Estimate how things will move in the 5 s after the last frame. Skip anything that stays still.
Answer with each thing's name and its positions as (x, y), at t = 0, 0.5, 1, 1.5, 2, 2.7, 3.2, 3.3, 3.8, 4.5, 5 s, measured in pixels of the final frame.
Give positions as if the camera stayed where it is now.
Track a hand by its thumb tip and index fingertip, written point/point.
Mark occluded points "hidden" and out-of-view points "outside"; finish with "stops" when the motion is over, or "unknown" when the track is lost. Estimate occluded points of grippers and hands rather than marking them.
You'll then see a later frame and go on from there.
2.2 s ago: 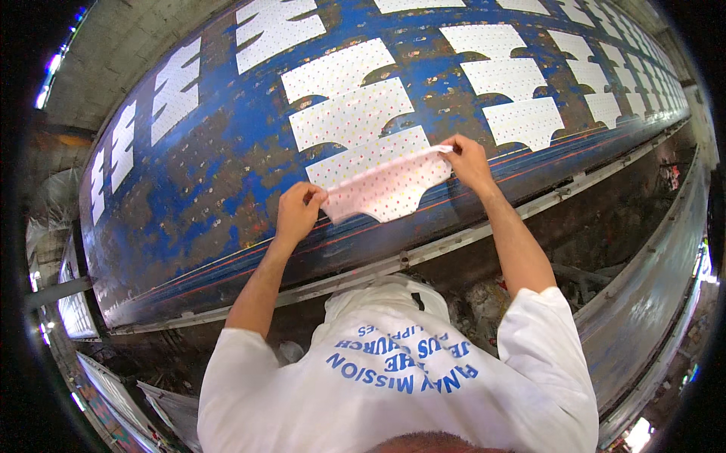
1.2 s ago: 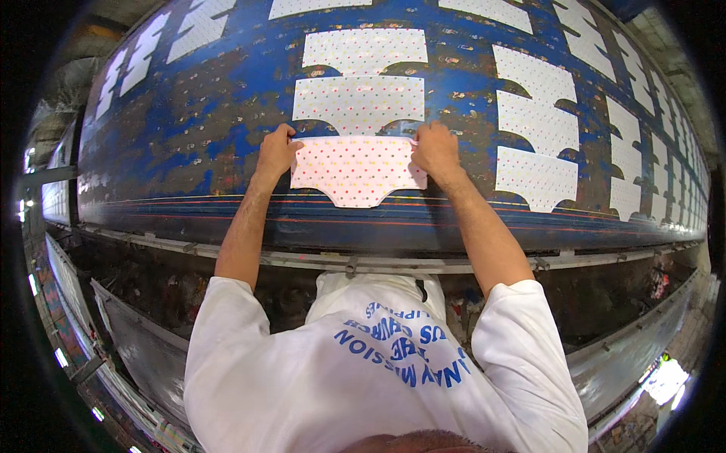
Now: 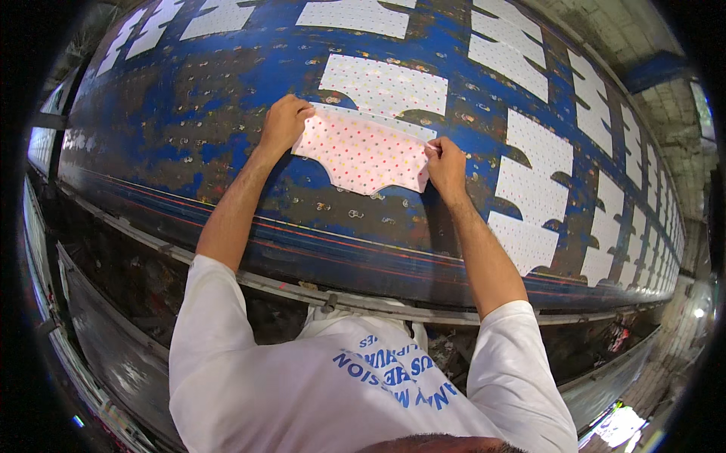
stack of pink polka-dot fabric pieces: (363, 153) (364, 146) (369, 133) (379, 93) (394, 96) (514, 255) (502, 236) (504, 238) (519, 250) (508, 184) (509, 186)
left hand: (311, 111)/(307, 108) (316, 111)/(308, 107) (311, 89)/(315, 84) (330, 63)/(324, 59) (356, 98)/(360, 92) (481, 228)/(483, 221) (468, 206)/(465, 198) (473, 206)/(472, 198) (496, 233)/(494, 225) (477, 148)/(472, 139) (477, 148)/(470, 139)
right hand: (429, 147)/(431, 145) (429, 140)/(432, 137) (438, 129)/(442, 120) (440, 87)/(443, 83) (421, 89)/(425, 82) (553, 250)/(553, 244) (537, 230)/(541, 225) (536, 233)/(541, 229) (552, 252)/(556, 245) (550, 186)/(551, 177) (548, 187)/(548, 179)

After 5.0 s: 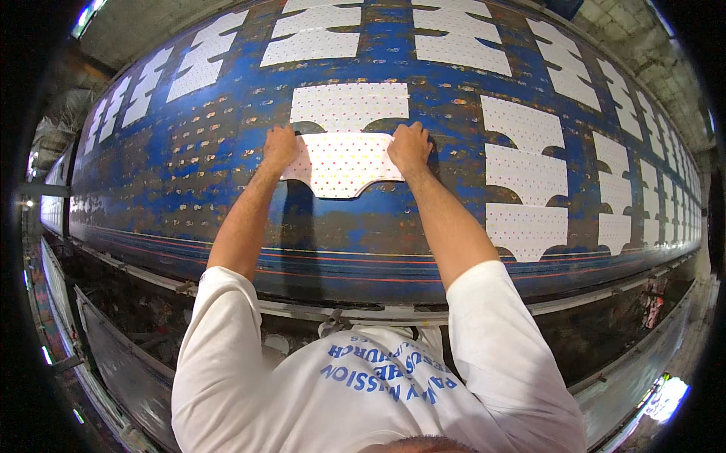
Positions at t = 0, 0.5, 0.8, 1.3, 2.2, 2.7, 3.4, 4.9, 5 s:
stack of pink polka-dot fabric pieces: (344, 162) (345, 124) (349, 113) (354, 112) (525, 246) (512, 224) (515, 228) (505, 173) (506, 173)
left hand: (295, 139)/(288, 133) (288, 100)/(286, 97) (301, 96)/(296, 93) (312, 111)/(314, 104) (494, 231)/(497, 223) (471, 198)/(469, 184) (477, 204)/(475, 198) (464, 146)/(457, 138) (465, 145)/(457, 138)
right hand: (398, 145)/(400, 136) (404, 102)/(410, 96) (403, 93)/(406, 89) (392, 96)/(400, 87) (559, 234)/(561, 226) (550, 212)/(548, 199) (552, 213)/(551, 203) (542, 164)/(537, 157) (542, 165)/(538, 156)

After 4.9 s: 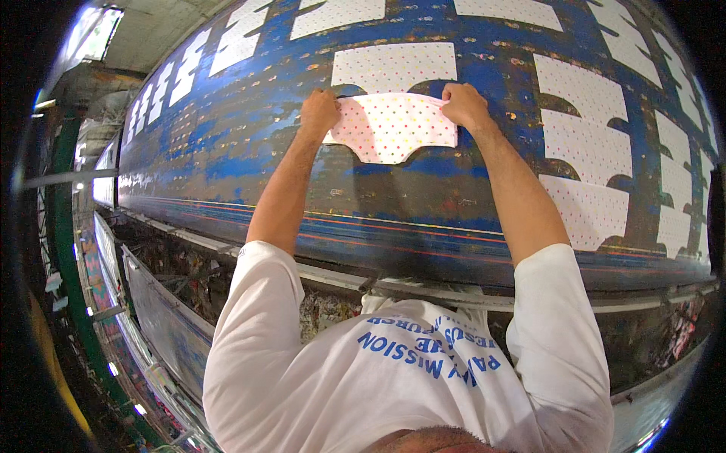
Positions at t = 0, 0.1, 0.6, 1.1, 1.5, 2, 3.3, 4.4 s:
stack of pink polka-dot fabric pieces: (391, 126) (392, 125) (387, 131) (395, 75) (405, 75) (402, 74) (433, 325) (543, 277)
left hand: (336, 105)/(330, 100) (337, 104)/(330, 99) (339, 107)/(333, 102) (339, 54)/(335, 52) (346, 57)/(341, 54) (367, 102)/(373, 91) (380, 382)/(386, 374) (501, 291)/(506, 277)
right hand: (447, 109)/(445, 101) (447, 109)/(445, 100) (447, 126)/(440, 113) (455, 50)/(460, 41) (457, 56)/(467, 49) (456, 86)/(455, 76) (485, 270)/(486, 259) (598, 254)/(602, 246)

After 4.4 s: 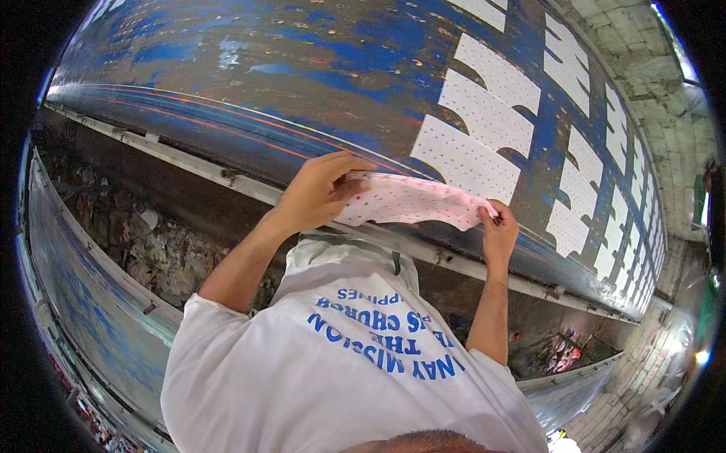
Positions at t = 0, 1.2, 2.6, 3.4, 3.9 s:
stack of pink polka-dot fabric pieces: (414, 202) (458, 168) (469, 114) (477, 109) (481, 75)
left hand: (363, 186)/(371, 170) (422, 121)/(416, 115) (431, 72)/(425, 61) (446, 59)/(438, 59) (450, 36)/(441, 29)
right hand: (479, 208)/(485, 203) (503, 171)/(509, 166) (516, 125)/(513, 121) (523, 135)/(525, 131) (525, 90)/(528, 85)

